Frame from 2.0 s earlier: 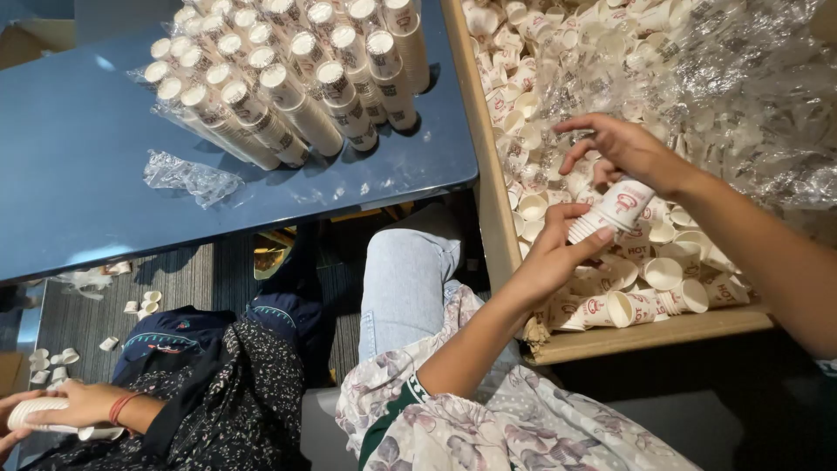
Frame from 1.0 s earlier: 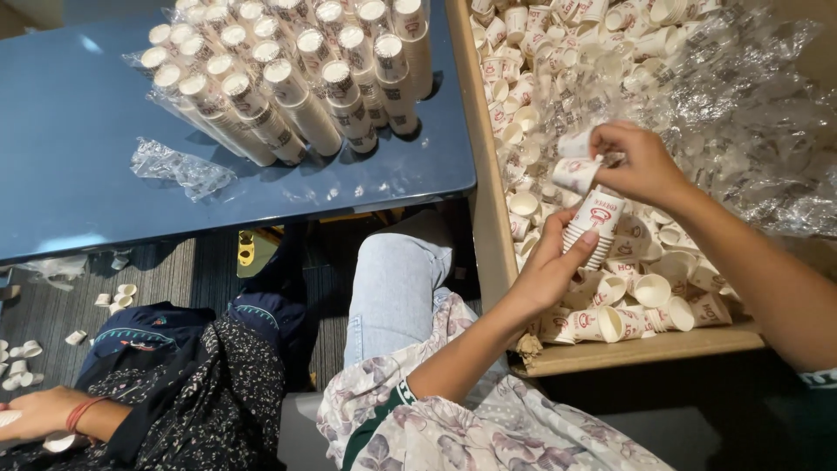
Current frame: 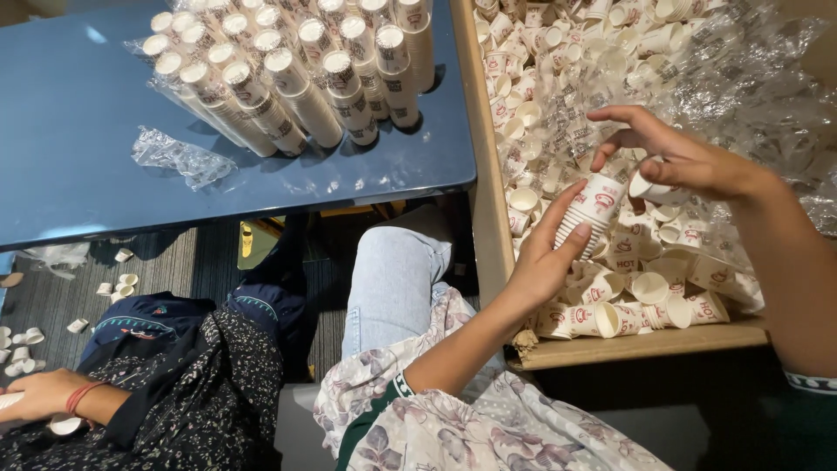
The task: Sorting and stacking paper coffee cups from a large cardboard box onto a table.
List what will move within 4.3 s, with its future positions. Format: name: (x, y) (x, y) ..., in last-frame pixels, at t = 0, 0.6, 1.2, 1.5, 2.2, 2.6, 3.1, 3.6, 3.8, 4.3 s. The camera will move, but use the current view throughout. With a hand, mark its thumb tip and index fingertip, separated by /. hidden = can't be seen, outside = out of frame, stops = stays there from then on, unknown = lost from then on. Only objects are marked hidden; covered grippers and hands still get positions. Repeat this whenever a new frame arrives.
stack of nested paper cups: (588, 217) (605, 227) (599, 249) (596, 238) (599, 250) (599, 251) (581, 234) (595, 240) (596, 241) (603, 245)
white paper cup with red print: (653, 182) (623, 210) hidden hidden hidden hidden hidden hidden hidden hidden
white paper cup with red print: hidden hidden hidden hidden hidden hidden (581, 173) (606, 215) (607, 217) (614, 219)
left hand: (589, 225)/(584, 183) (602, 248)/(588, 205) (621, 252)/(592, 247) (596, 229)/(589, 217) (600, 240)/(595, 226) (599, 242)/(597, 233) (576, 222)/(573, 215) (594, 232)/(593, 218) (593, 234)/(589, 217) (602, 234)/(599, 221)
right hand: (654, 169)/(592, 117) (629, 154)/(565, 137) (596, 188)/(529, 194) (568, 164)/(554, 161) (561, 265)/(547, 246) (563, 264)/(553, 246) (607, 185)/(613, 174) (594, 243)/(583, 227) (557, 286)/(551, 283) (544, 235)/(543, 238)

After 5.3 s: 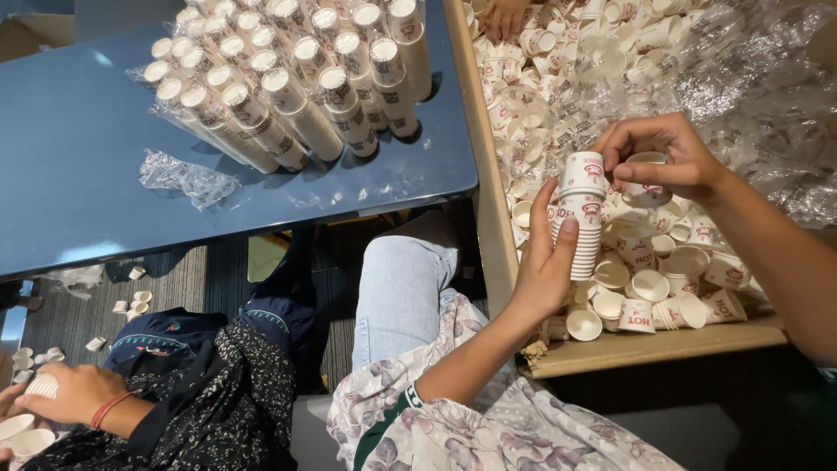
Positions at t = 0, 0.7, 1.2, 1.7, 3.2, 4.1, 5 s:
stack of nested paper cups: (577, 233) (590, 245) (559, 206) (572, 213) (583, 219) (644, 246) (583, 220)
white paper cup with red print: (646, 178) (597, 202) (554, 171) (575, 178) hidden hidden hidden
white paper cup with red print: hidden hidden hidden (602, 152) (586, 151) (672, 219) hidden
left hand: (571, 218)/(552, 180) (591, 231)/(575, 211) (556, 208)/(533, 167) (574, 214)/(554, 167) (583, 218)/(549, 177) (626, 259)/(638, 210) (583, 229)/(557, 179)
right hand: (621, 174)/(610, 170) (592, 161)/(573, 184) (591, 245)/(579, 218) (604, 175)/(595, 136) (636, 145)/(620, 147) (580, 223)/(565, 198) (611, 169)/(578, 147)

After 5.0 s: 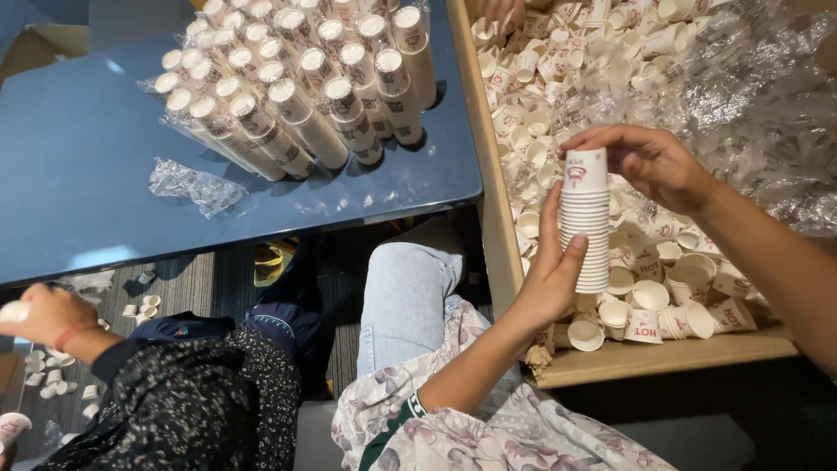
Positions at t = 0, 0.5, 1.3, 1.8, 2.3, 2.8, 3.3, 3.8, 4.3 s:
stack of nested paper cups: (585, 222) (565, 200) (587, 211) (589, 218) (606, 217) (606, 215) (601, 232) (583, 211) (584, 211)
left hand: (584, 231)/(558, 182) (568, 218)/(539, 171) (587, 227)/(564, 175) (587, 234)/(568, 180) (605, 234)/(586, 178) (598, 237)/(588, 182) (608, 260)/(584, 184) (590, 235)/(558, 169) (590, 238)/(561, 169)
right hand: (612, 172)/(579, 150) (574, 229)/(562, 210) (612, 148)/(603, 142) (558, 266)/(553, 270) (597, 179)/(589, 168) (620, 149)/(599, 156) (612, 143)/(552, 174) (562, 196)/(552, 200) (563, 222)/(559, 219)

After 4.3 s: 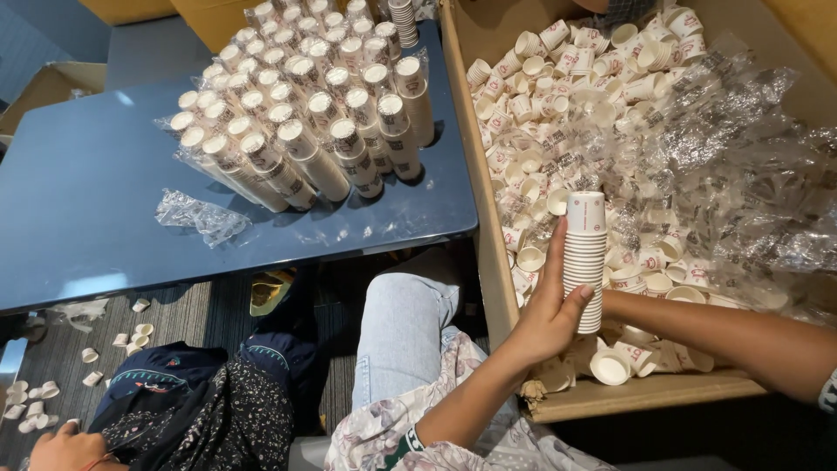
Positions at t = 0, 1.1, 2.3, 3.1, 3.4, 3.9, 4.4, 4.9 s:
stack of nested paper cups: (583, 262) (589, 269) (594, 233) (606, 229) (606, 228) (582, 234) (587, 245) (513, 201)
small bunch of paper cups: hidden (571, 202) (703, 152) (669, 157) (662, 157) (616, 179) (597, 195) (503, 167)
left hand: (590, 287)/(561, 220) (593, 291)/(573, 223) (575, 278)/(574, 218) (575, 281)/(577, 216) (574, 280)/(579, 217) (572, 272)/(556, 209) (589, 278)/(564, 205) (524, 239)/(477, 195)
right hand: (561, 265)/(558, 261) (588, 203)/(595, 196) (641, 209)/(678, 203) (674, 167)/(709, 134) (660, 168)/(689, 139) (635, 186)/(644, 183) (610, 203)/(599, 191) (570, 257)/(548, 239)

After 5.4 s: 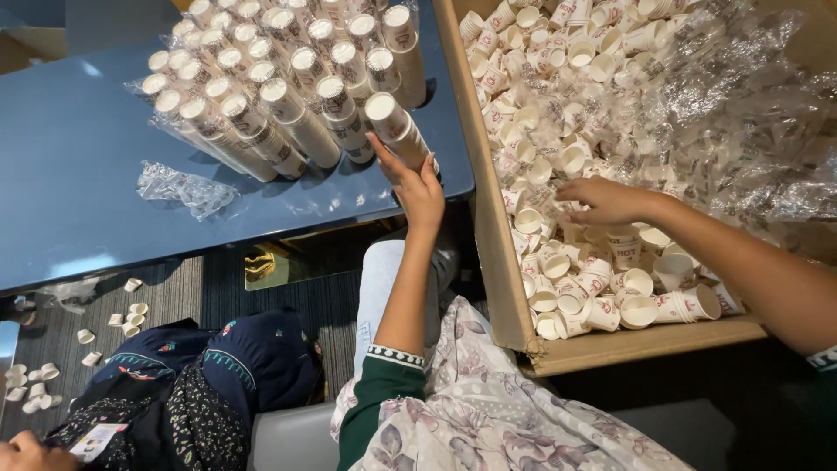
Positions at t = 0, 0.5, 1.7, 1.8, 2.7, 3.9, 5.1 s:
stack of nested paper cups: (399, 135) (415, 135) (415, 135) (415, 135) (415, 135) (492, 300) (539, 309)
clear plastic sleeve: hidden (577, 144) (523, 76) (518, 104) (459, 82) (494, 297) (539, 297)
small bunch of paper cups: (385, 114) (420, 117) hidden hidden hidden hidden hidden
left hand: (430, 155)/(368, 137) (468, 172)/(421, 160) (458, 150)/(456, 130) (437, 142)/(447, 138) (396, 129)/(402, 138) (475, 203)/(462, 202) (514, 239)/(527, 241)
right hand: (568, 216)/(557, 198) (611, 137)/(604, 122) (489, 131)/(484, 132) (483, 136)/(482, 125) (448, 110)/(449, 110) (496, 208)/(493, 226) (561, 206)/(549, 211)

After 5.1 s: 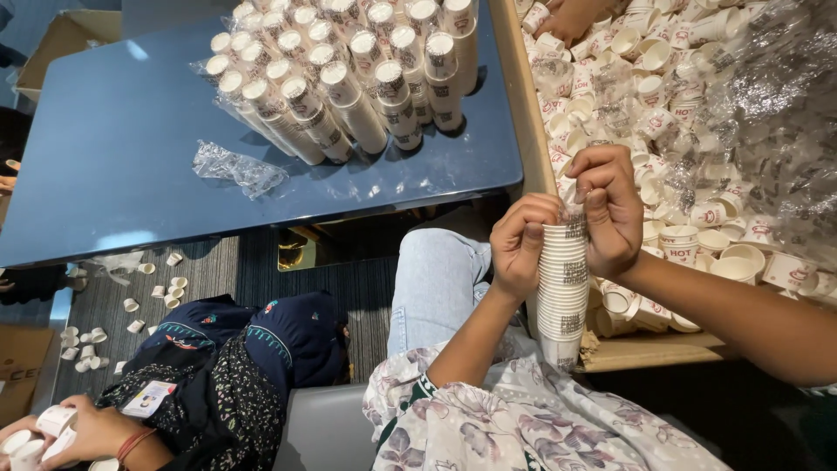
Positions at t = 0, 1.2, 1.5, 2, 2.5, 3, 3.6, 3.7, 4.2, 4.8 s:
stack of nested paper cups: (562, 285) (508, 275) (532, 276) (484, 211) (372, 142) (362, 124) stops
clear plastic sleeve: (562, 277) (509, 275) (533, 276) (484, 211) (372, 142) (362, 124) stops
white paper cup with red print: hidden hidden hidden hidden hidden hidden hidden (578, 218) (631, 201) (581, 199)
left hand: (542, 222)/(554, 227) (487, 185)/(503, 192) (498, 190)/(517, 215) (528, 219)/(489, 180) (400, 156)/(363, 152) (469, 161)/(421, 156) (607, 264)/(608, 267) (601, 272)/(605, 272) (661, 229)/(604, 190) (583, 207)/(579, 187)
right hand: (593, 190)/(579, 197) (539, 202)/(532, 216) (535, 192)/(531, 206) (543, 180)/(537, 207) (603, 113)/(591, 114) (580, 167)/(568, 131) (581, 227)/(555, 189) (598, 234)/(594, 218) (619, 186)/(615, 186) (587, 176)/(570, 170)

